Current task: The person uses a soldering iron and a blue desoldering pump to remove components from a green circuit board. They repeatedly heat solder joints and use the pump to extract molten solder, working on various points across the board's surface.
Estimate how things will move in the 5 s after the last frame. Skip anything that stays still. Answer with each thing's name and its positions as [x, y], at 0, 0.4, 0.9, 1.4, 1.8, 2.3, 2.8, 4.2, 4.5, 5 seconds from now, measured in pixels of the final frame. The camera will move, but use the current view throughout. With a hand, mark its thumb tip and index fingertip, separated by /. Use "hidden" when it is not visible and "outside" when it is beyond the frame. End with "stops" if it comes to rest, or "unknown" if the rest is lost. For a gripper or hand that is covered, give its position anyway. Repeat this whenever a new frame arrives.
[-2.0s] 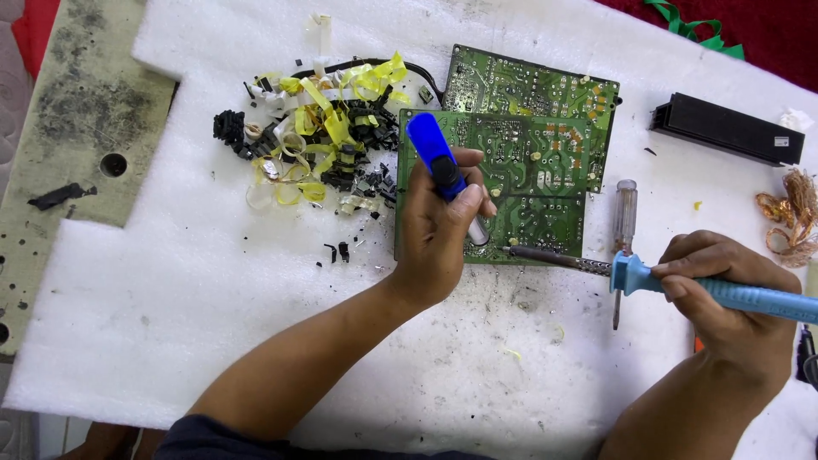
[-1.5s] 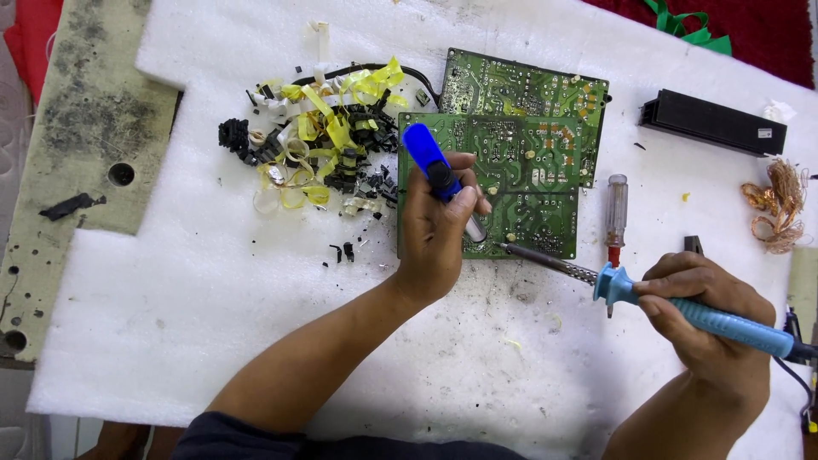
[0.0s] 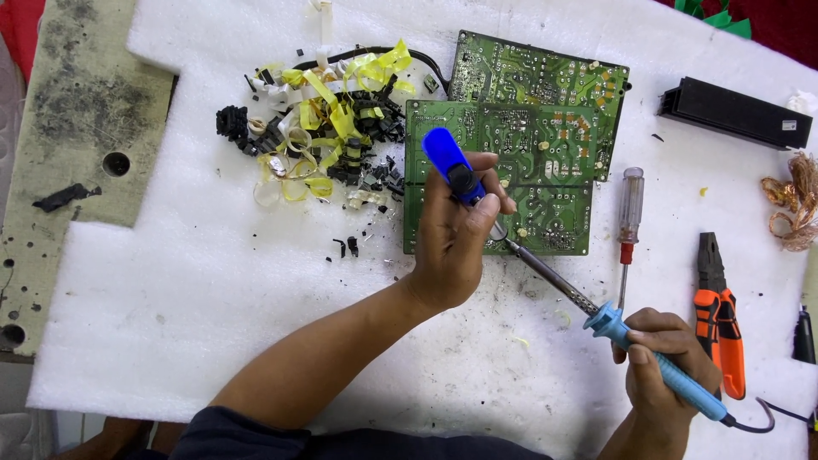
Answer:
blue desoldering pump: [464, 183] [465, 183] [488, 187] [415, 169] [419, 164] [467, 181] [479, 186] [483, 186] stops
light blue soldering iron: [615, 328] [610, 328] [629, 324] [629, 321] [614, 330] [609, 325] [601, 327] [594, 342] [593, 342] [586, 350]
left hand: [488, 202]/[493, 164] [489, 201]/[494, 163] [513, 208]/[525, 177] [406, 151]/[450, 175] [421, 153]/[440, 131] [491, 202]/[499, 164] [500, 205]/[504, 162] [504, 207]/[504, 165] stops
right hand: [632, 345]/[633, 336] [632, 346]/[631, 336] [660, 344]/[658, 329] [672, 329]/[654, 328] [653, 345]/[637, 335] [643, 337]/[636, 329] [611, 345]/[625, 338] [614, 358]/[618, 352] [613, 357]/[616, 350] [587, 359]/[609, 363]

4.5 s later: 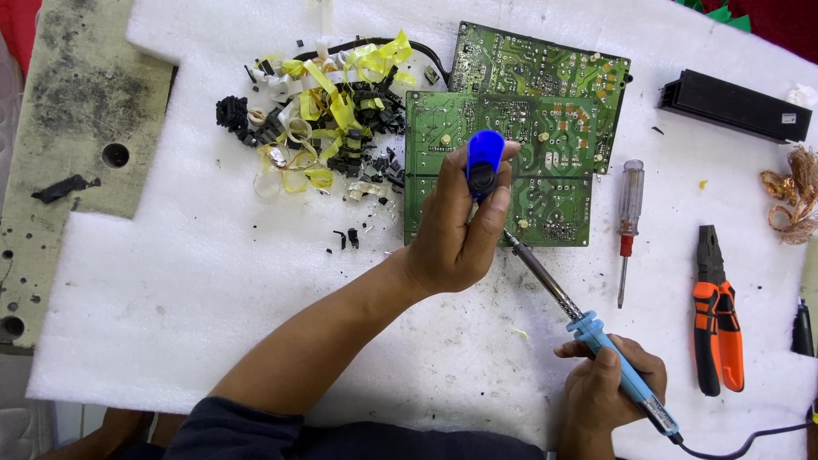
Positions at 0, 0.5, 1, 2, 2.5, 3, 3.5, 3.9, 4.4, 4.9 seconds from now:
blue desoldering pump: [482, 175] [488, 175] [491, 173] [491, 176] [491, 176] [473, 169] [476, 165] [482, 166] [518, 175] [421, 143]
light blue soldering iron: [592, 333] [584, 341] [585, 340] [578, 343] [584, 338] [581, 336] [581, 336] [589, 330] [614, 329] [609, 325]
left hand: [504, 196]/[504, 153] [506, 195]/[509, 156] [508, 194]/[512, 153] [507, 196]/[511, 154] [508, 195]/[510, 155] [497, 191]/[507, 144] [503, 183]/[505, 136] [509, 185]/[514, 138] [538, 203]/[546, 164] [418, 122]/[446, 115]
right hand: [611, 348]/[615, 341] [585, 350]/[607, 354] [590, 342]/[611, 351] [584, 345]/[600, 361] [598, 343]/[603, 356] [597, 343]/[600, 354] [591, 341]/[600, 353] [609, 333]/[608, 351] [648, 333]/[633, 347] [645, 338]/[631, 339]

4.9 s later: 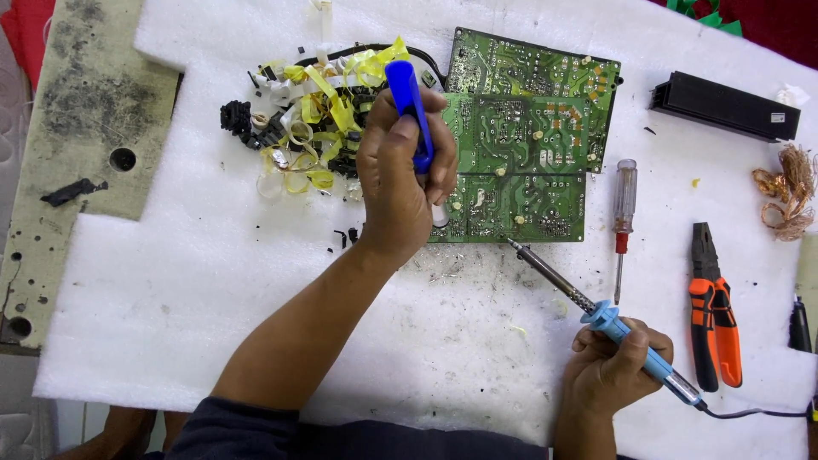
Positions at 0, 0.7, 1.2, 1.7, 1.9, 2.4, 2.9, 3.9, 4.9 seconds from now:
light blue soldering iron: [606, 321] [602, 319] [602, 320] [592, 327] [582, 325] [596, 321] [596, 320] [578, 338] [585, 330]
left hand: [415, 121]/[441, 114] [427, 141]/[457, 130] [427, 143]/[456, 133] [428, 132]/[441, 123] [441, 144]/[450, 130] [453, 152]/[456, 136] [455, 153]/[457, 134] [462, 156]/[460, 136] [466, 159]/[465, 136]
right hand: [641, 333]/[628, 334] [631, 329]/[626, 334] [632, 329]/[625, 332] [612, 334]/[614, 335] [595, 335]/[603, 334] [619, 331]/[615, 328] [622, 331]/[616, 329] [589, 347]/[598, 348] [596, 337]/[601, 336]

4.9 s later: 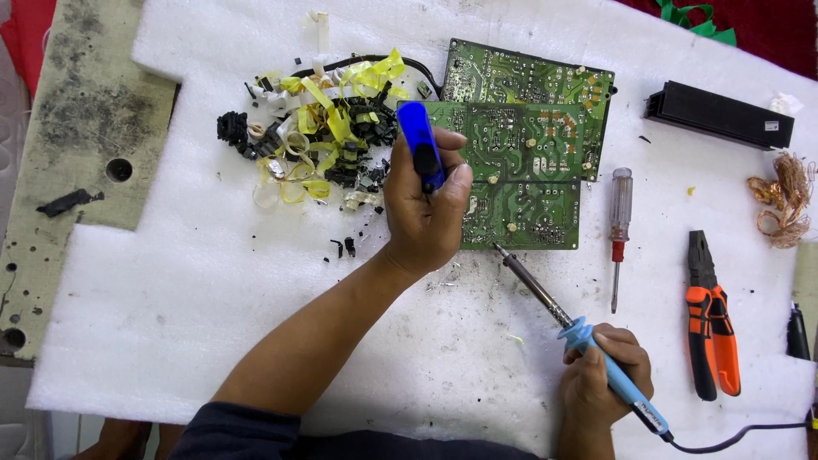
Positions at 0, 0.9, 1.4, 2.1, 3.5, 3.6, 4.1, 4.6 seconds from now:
light blue soldering iron: [582, 339] [585, 335] [577, 340] [580, 336] [615, 305] [623, 293] [618, 291] [613, 295]
right hand: [593, 346]/[598, 345] [597, 341]/[600, 333] [578, 344]/[589, 344] [587, 344]/[595, 339] [624, 309]/[626, 296] [631, 299]/[631, 282] [629, 291]/[634, 284] [629, 297]/[625, 295]

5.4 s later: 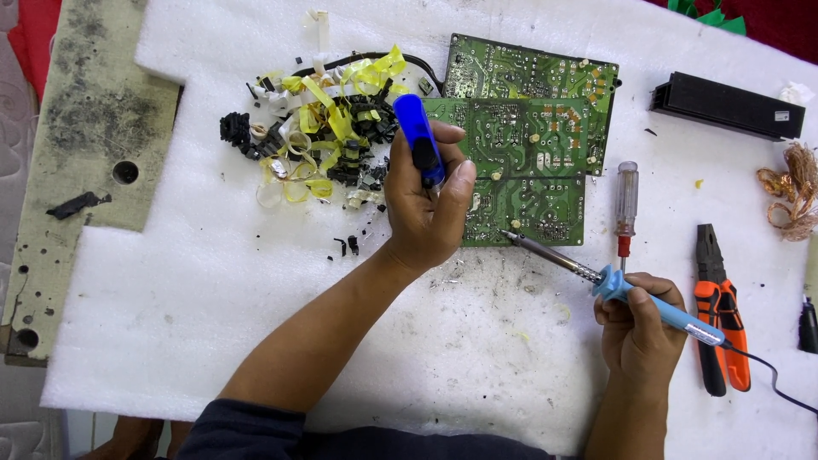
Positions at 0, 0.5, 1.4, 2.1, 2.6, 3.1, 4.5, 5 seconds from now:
blue desoldering pump: [424, 153] [425, 152] [456, 128] [454, 160] [458, 164] [463, 168] [411, 148] [417, 145]
light blue soldering iron: [615, 286] [615, 286] [623, 287] [598, 309] [594, 311] [594, 312] [609, 297] [611, 294]
left hand: [467, 166]/[458, 141] [466, 166]/[459, 141] [480, 154]/[473, 104] [470, 171]/[475, 127] [477, 177]/[480, 131] [485, 181]/[487, 136] [407, 125]/[417, 89] [436, 138]/[437, 111]
right hand: [634, 288]/[627, 284] [633, 290]/[627, 285] [627, 297]/[634, 281] [598, 320]/[612, 307] [597, 323]/[607, 314] [596, 323]/[607, 313] [627, 309]/[626, 297] [632, 304]/[629, 295]

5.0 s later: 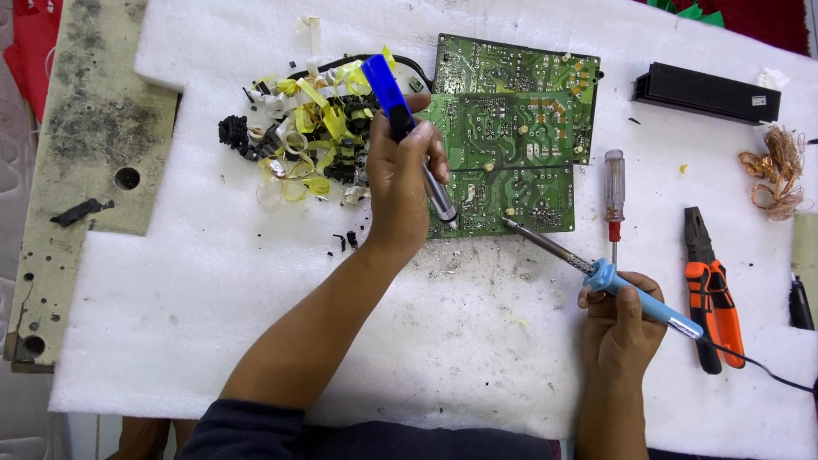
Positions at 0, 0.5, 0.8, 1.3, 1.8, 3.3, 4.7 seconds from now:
blue desoldering pump: [410, 138] [414, 138] [416, 141] [428, 139] [438, 141] [449, 151] [409, 147]
light blue soldering iron: [605, 279] [603, 276] [605, 275] [615, 265] [618, 252] [616, 254] [613, 268]
left hand: [428, 130]/[428, 104] [436, 135]/[436, 111] [442, 138]/[440, 112] [451, 145]/[455, 128] [461, 150]/[460, 122] [465, 158]/[465, 118] [401, 124]/[415, 84]
right hand: [625, 286]/[622, 278] [622, 281]/[620, 274] [624, 279]/[621, 274] [629, 271]/[626, 259] [628, 256]/[628, 244] [627, 259]/[628, 250] [635, 275]/[627, 268]

